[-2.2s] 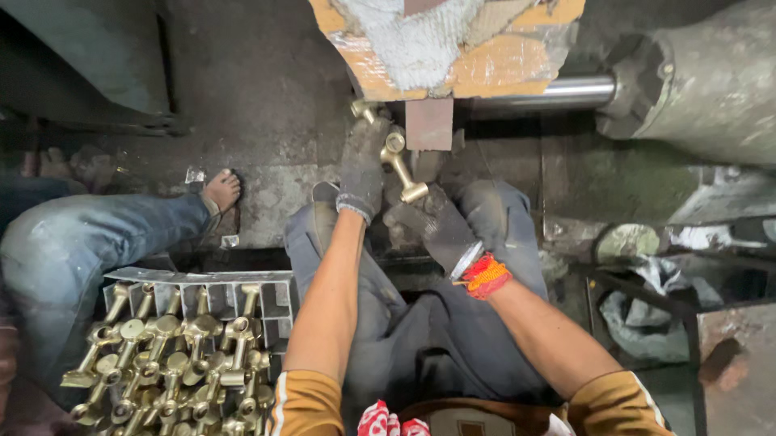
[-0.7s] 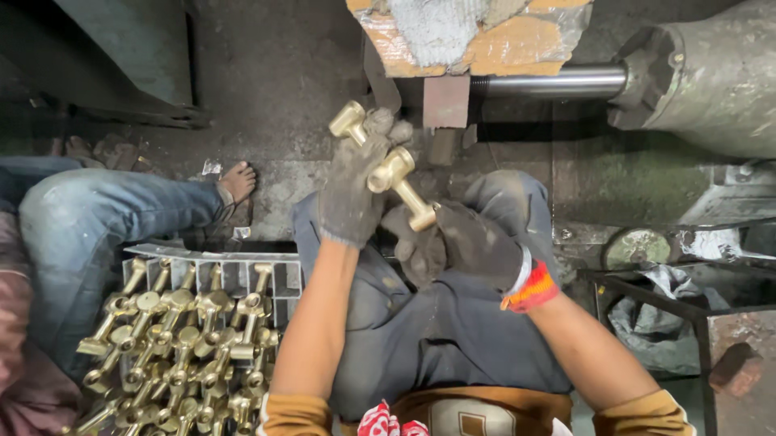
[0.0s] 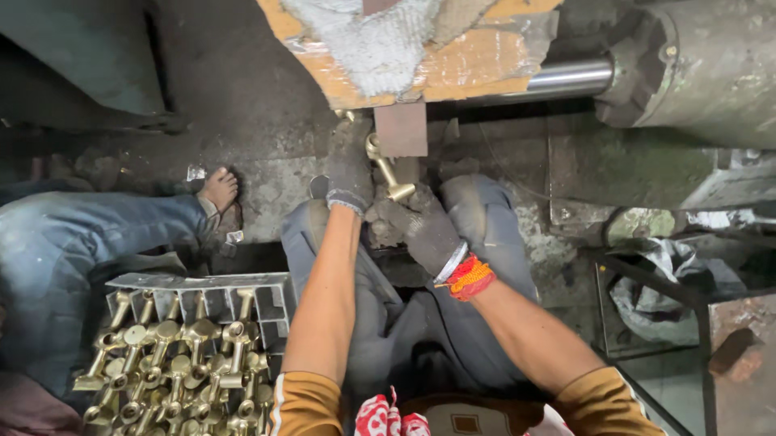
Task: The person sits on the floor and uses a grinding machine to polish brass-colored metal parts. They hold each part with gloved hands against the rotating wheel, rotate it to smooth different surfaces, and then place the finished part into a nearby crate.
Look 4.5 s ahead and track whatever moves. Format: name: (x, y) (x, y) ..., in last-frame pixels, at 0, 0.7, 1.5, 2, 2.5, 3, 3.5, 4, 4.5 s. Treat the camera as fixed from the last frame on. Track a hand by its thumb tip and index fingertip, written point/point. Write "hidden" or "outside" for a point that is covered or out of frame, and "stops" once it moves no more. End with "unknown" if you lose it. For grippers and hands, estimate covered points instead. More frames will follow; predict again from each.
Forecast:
brass faucet body: (376, 148) (360, 153) (507, 260) (444, 161) (431, 169) (435, 175) (504, 211) (485, 201) (428, 170)
left hand: (362, 144)/(366, 118) (348, 132)/(359, 132) (456, 309)/(442, 273) (446, 204)/(432, 198) (444, 182)/(441, 188) (441, 183)/(440, 191) (445, 241)/(432, 216) (432, 228)/(461, 265) (442, 184)/(440, 188)
right hand: (380, 207)/(373, 215) (378, 217)/(373, 204) (485, 277)/(477, 257) (451, 154)/(435, 128) (435, 137)/(432, 124) (448, 143)/(448, 135) (500, 219)/(494, 214) (483, 210)/(471, 195) (453, 123)/(442, 117)

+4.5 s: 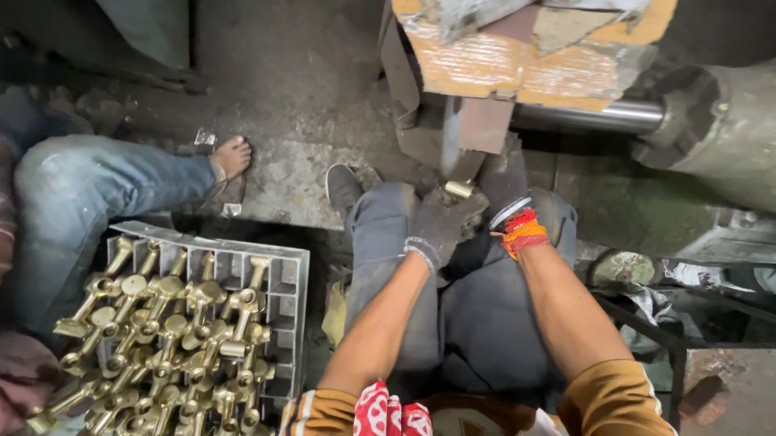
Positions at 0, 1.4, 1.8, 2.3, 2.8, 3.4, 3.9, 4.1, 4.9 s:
brass faucet body: (464, 184) (526, 302) (502, 240) (491, 203) (484, 196) (492, 192) (515, 214) (531, 277) (489, 208)
dirty gray rag: hidden (469, 292) (450, 240) hidden hidden (455, 207) (463, 228) (471, 274) (451, 214)
left hand: (483, 199)/(479, 202) (475, 250)/(489, 264) (442, 184)/(468, 208) (440, 176)/(453, 186) (430, 172)/(447, 193) (431, 168)/(453, 192) (453, 183)/(468, 213) (474, 258)/(479, 232) (435, 177)/(450, 197)
right hand: (491, 147)/(481, 139) (528, 345)/(556, 292) (534, 278)/(538, 259) (531, 205)/(526, 210) (520, 201)/(517, 196) (530, 190)/(520, 204) (564, 222)/(550, 230) (576, 293)/(560, 302) (506, 222)/(510, 210)

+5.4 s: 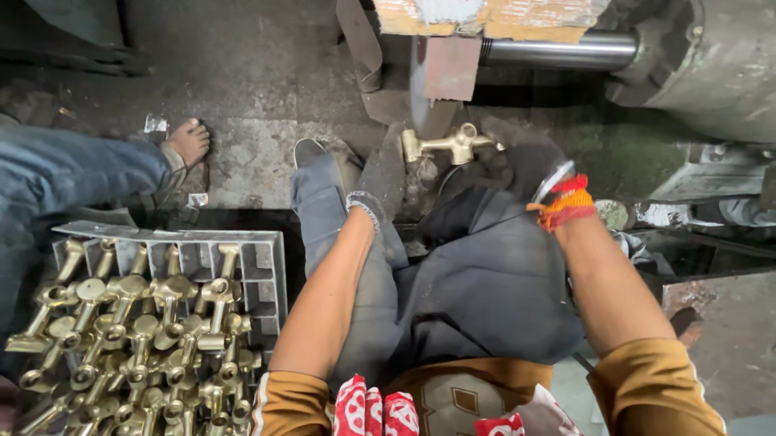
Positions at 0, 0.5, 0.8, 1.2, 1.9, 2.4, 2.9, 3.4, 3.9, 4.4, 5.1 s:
brass faucet body: (462, 144) (457, 146) (458, 147) (457, 140) (561, 241) (519, 216) (453, 141) (441, 137) (448, 133) (543, 214) (563, 265)
reddish-brown polishing compound bar: (685, 327) (685, 327) (685, 327) (685, 327) (685, 327) (718, 306) (677, 231) (433, 157) (553, 158) (701, 300) (691, 319)
dirty gray rag: (422, 171) (421, 165) (421, 162) (420, 158) (497, 239) (483, 241) (414, 174) (433, 185) (456, 197) (485, 213) (457, 231)
left hand: (398, 145)/(401, 122) (394, 106)/(423, 133) (407, 122)/(419, 137) (403, 120)/(418, 135) (494, 195)/(493, 205) (475, 192)/(478, 208) (405, 123)/(417, 138) (388, 159)/(395, 127) (389, 118)/(394, 115) (478, 187)/(488, 167) (428, 219)/(450, 208)
right hand: (496, 156)/(490, 127) (482, 159)/(480, 153) (474, 152)/(486, 132) (483, 154)/(491, 158) (606, 293)/(671, 252) (690, 293)/(705, 313) (624, 196)/(647, 179) (409, 177)/(432, 152) (510, 153)/(565, 124) (691, 290)/(724, 302) (569, 302)/(548, 280)

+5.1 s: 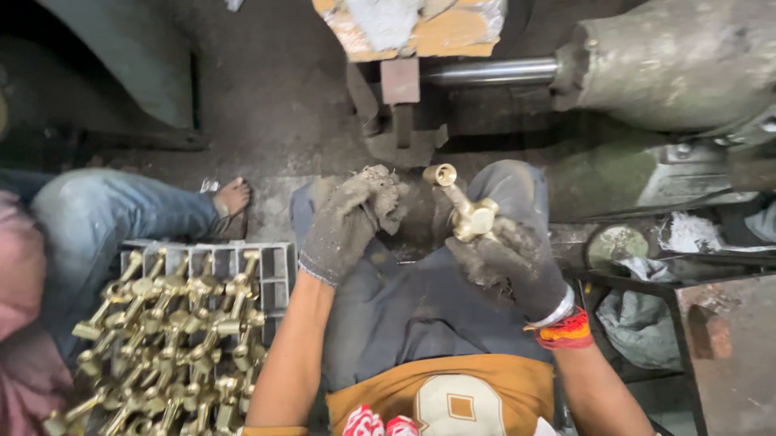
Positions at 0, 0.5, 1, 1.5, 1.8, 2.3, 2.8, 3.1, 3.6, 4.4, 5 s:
brass faucet body: (475, 218) (454, 242) (478, 220) (501, 189) (524, 177) (477, 212) (427, 206) (411, 159) (411, 158) (408, 165) (412, 165)
dirty gray rag: (387, 197) (387, 188) (424, 205) (434, 208) (446, 218) (390, 190) (391, 183) (379, 185) (392, 192) (387, 193) (391, 185)
left hand: (360, 185)/(379, 180) (380, 194)/(384, 175) (402, 214)/(420, 187) (434, 244)/(445, 221) (447, 254)/(453, 234) (389, 202)/(394, 190) (378, 176)/(391, 169) (362, 146)/(388, 160) (371, 162)/(389, 167) (361, 159)/(389, 180) (358, 152)/(382, 169)
right hand: (485, 248)/(470, 236) (469, 271)/(458, 261) (454, 263)/(466, 203) (467, 226)/(487, 189) (483, 221)/(486, 183) (471, 243)/(463, 230) (443, 241)/(440, 223) (434, 154)/(427, 142) (418, 139)/(417, 128) (423, 146)/(423, 144) (435, 152)/(436, 151)

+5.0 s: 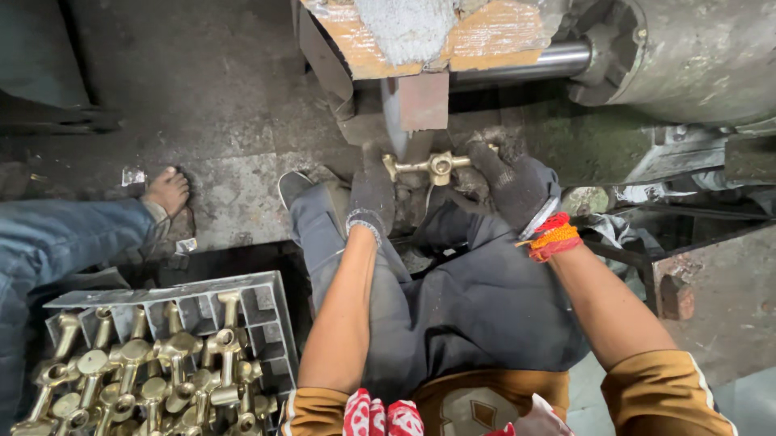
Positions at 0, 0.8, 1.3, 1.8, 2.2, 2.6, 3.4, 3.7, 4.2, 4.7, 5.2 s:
brass faucet body: (439, 166) (436, 166) (439, 164) (439, 166) (448, 181) (495, 315) (531, 335) (514, 271) (449, 170) (441, 164) (445, 159)
dirty gray rag: (410, 185) (405, 189) (410, 190) (411, 189) (401, 207) (456, 218) (543, 216) (459, 227) (404, 199) (403, 194) (410, 188)
left hand: (364, 144)/(395, 163) (376, 145)/(392, 163) (377, 155)/(391, 168) (377, 157)/(392, 174) (378, 156)/(404, 175) (415, 236)/(422, 201) (493, 238)/(510, 207) (434, 211)/(445, 202) (378, 143)/(395, 159) stops
right hand: (476, 159)/(471, 150) (490, 178)/(476, 149) (484, 153)/(464, 150) (482, 150)/(468, 154) (491, 206)/(493, 187) (511, 388)/(525, 377) (530, 404)/(528, 383) (573, 316)/(567, 287) (505, 177)/(496, 172) (497, 173)/(481, 153) (492, 153)/(483, 137)

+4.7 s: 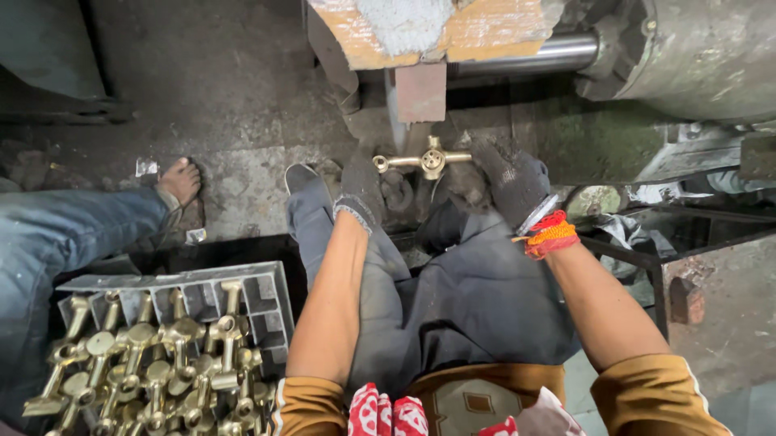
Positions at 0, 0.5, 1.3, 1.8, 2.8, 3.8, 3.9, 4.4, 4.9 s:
brass faucet body: (433, 159) (437, 154) (435, 159) (439, 163) (458, 178) (436, 158) (437, 160) (439, 151) (457, 223)
dirty gray rag: (395, 189) (403, 182) (404, 181) (409, 186) (404, 203) (398, 186) (399, 190) (402, 176) (414, 173)
left hand: (370, 136)/(385, 154) (369, 140)/(389, 154) (375, 152)/(387, 158) (376, 168)/(377, 162) (384, 143)/(404, 165) (368, 137)/(388, 158) (370, 138)/(390, 158) (374, 145)/(389, 158) (389, 170)/(385, 137)
right hand: (488, 169)/(472, 148) (484, 148)/(476, 133) (482, 123)/(480, 142) (482, 132)/(481, 132) (501, 203)/(501, 178) (482, 166)/(474, 147) (486, 165)/(477, 151) (489, 148)/(483, 141) (491, 297)/(497, 254)

